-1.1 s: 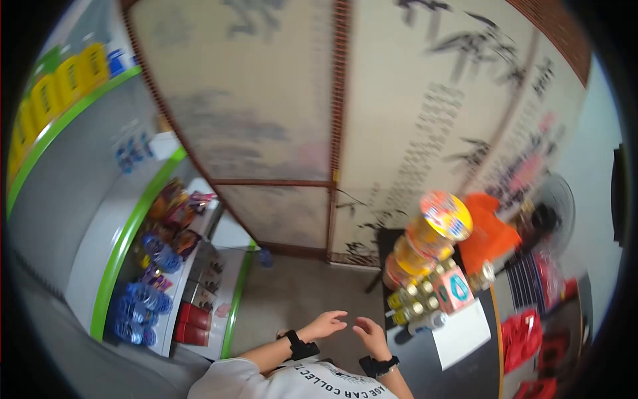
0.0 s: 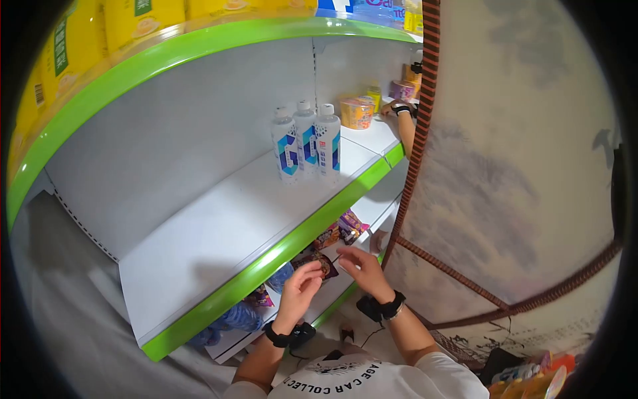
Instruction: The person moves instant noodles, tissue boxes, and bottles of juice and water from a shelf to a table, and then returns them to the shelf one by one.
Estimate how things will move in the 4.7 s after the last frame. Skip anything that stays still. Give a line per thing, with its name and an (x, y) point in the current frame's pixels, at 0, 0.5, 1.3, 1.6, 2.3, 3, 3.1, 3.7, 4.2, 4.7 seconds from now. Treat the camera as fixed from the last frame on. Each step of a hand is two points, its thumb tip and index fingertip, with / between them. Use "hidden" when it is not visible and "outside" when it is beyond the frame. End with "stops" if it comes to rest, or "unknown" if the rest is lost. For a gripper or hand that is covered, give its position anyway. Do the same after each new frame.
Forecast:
white water bottle with blue logo: (328, 143) (328, 143) (336, 154) (345, 213) (444, 362) outside outside outside stops
left hand: (320, 280)/(319, 264) (331, 176)/(311, 164) (338, 193)/(318, 166) (338, 242)/(329, 215) (428, 373)/(442, 356) outside outside outside outside outside
right hand: (340, 263)/(340, 252) (340, 178)/(346, 159) (331, 178)/(349, 149) (339, 237)/(363, 204) (425, 375)/(457, 369) outside outside outside outside outside

